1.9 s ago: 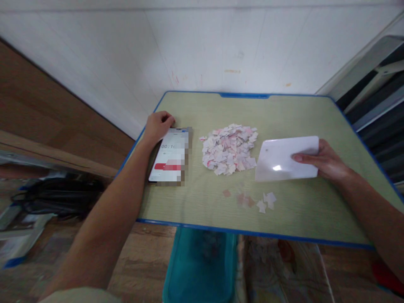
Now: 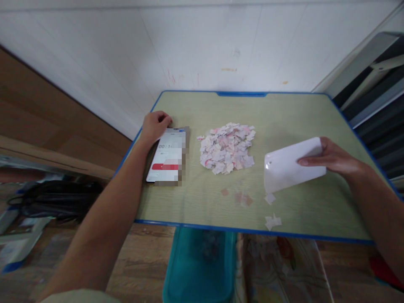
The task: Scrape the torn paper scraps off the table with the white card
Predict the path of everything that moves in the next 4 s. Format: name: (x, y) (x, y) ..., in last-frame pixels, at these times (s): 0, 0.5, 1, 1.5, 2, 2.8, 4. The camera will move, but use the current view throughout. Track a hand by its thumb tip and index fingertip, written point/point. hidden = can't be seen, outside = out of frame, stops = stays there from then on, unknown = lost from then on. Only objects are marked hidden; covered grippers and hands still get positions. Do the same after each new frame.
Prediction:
white plastic card: (294, 165) (290, 180) (295, 186) (293, 168) (291, 155) (265, 180) (226, 203)
small cluster of white paper scraps: (273, 221) (277, 230) (283, 235) hidden hidden hidden hidden
small cluster of brownish paper scraps: (240, 198) (240, 198) (240, 198) (240, 198) (240, 198) (240, 198) (211, 228)
right hand: (296, 166)/(295, 160) (297, 182)/(292, 176) (301, 185)/(295, 180) unknown

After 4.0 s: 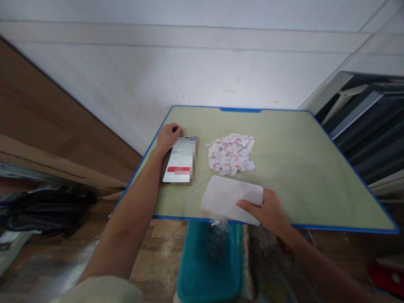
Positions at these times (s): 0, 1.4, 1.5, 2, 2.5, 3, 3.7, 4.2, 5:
white plastic card: (232, 200) (232, 204) (232, 204) (233, 204) (263, 177) (277, 145) (276, 153) (268, 161) (250, 188)
right hand: (237, 200)/(240, 199) (236, 204)/(240, 208) (236, 205)/(241, 210) (237, 206)/(239, 210) (266, 178)/(267, 176) (279, 140)/(279, 140) (277, 149)/(277, 147) (271, 157)/(269, 155) (255, 185)/(254, 184)

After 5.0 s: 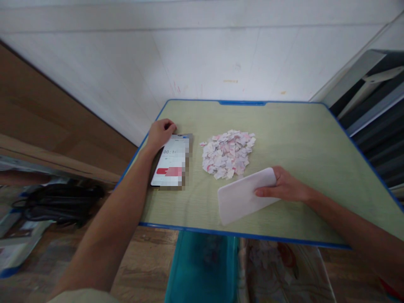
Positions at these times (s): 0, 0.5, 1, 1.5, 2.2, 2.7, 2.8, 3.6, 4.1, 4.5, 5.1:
white plastic card: (247, 195) (248, 196) (256, 174) (250, 181) (283, 154) (279, 164) (278, 160) (278, 167) stops
small grey paper scrap: (222, 223) (220, 233) (218, 233) hidden hidden hidden hidden hidden hidden hidden hidden
small cluster of white paper scraps: hidden hidden hidden hidden (242, 182) (242, 182) (242, 182) (245, 187) (249, 194) (256, 203) (254, 200)
left hand: (174, 127)/(175, 130) (174, 126)/(175, 130) (174, 127)/(174, 130) (173, 125)/(174, 129) (167, 122)/(168, 124) stops
right hand: (253, 192)/(252, 190) (253, 198)/(252, 195) (259, 177)/(256, 171) (255, 181)/(254, 176) (285, 152)/(286, 147) (280, 163)/(278, 157) (280, 161)/(279, 155) (281, 168)/(280, 161) (281, 167)/(278, 159) (281, 167)/(276, 158) (281, 170)/(279, 161)

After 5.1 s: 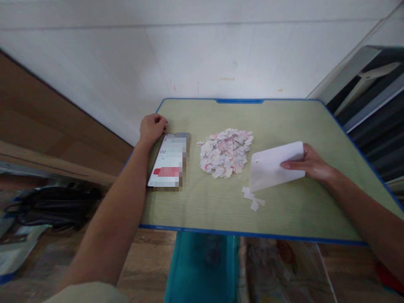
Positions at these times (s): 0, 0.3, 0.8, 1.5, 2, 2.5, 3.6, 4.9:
white plastic card: (277, 166) (277, 160) (277, 163) (280, 164) (273, 165) (279, 180) (293, 196) (277, 162)
small cluster of white paper scraps: (253, 199) (254, 199) (254, 199) (254, 200) (255, 203) (268, 219) (282, 237) hidden
right hand: (279, 168)/(277, 159) (278, 163)/(280, 156) (280, 167)/(278, 159) (280, 165)/(280, 158) (278, 168)/(275, 159) (284, 180)/(282, 173) (298, 189)/(295, 185) (279, 164)/(276, 158)

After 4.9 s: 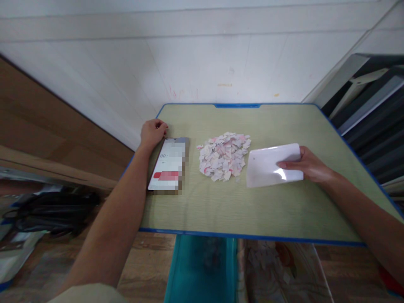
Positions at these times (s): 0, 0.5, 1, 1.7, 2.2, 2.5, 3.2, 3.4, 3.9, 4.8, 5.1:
white plastic card: (275, 165) (260, 167) (266, 180) (251, 184) (247, 201) (252, 194) (280, 147) (274, 152) (275, 157) (275, 153) (277, 160)
small grey paper scrap: hidden hidden (230, 213) (224, 214) (227, 235) hidden hidden hidden hidden hidden hidden
right hand: (277, 167)/(274, 161) (263, 172)/(262, 166) (267, 181)/(264, 175) (255, 189)/(250, 182) (250, 205)/(256, 206) (256, 199)/(256, 194) (280, 147)/(283, 141) (275, 153)/(276, 144) (276, 156)/(277, 150) (276, 152)/(278, 147) (278, 157)/(280, 151)

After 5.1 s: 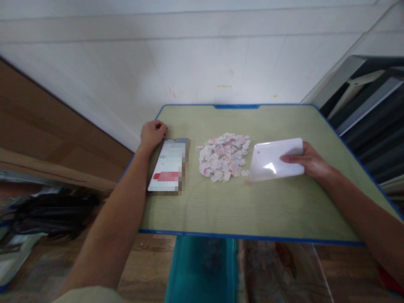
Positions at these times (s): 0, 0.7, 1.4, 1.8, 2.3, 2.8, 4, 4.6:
white plastic card: (276, 160) (277, 162) (277, 173) (276, 182) (262, 171) (259, 178) (263, 173) (249, 191)
small brown paper scrap: (248, 183) (247, 184) (253, 202) (250, 206) (237, 199) hidden (238, 198) (226, 215)
right hand: (277, 158)/(279, 152) (278, 162)/(278, 157) (280, 172)/(280, 167) (280, 180)/(279, 175) (264, 173)/(261, 166) (263, 182)/(260, 176) (266, 174)/(264, 168) (255, 195)/(255, 192)

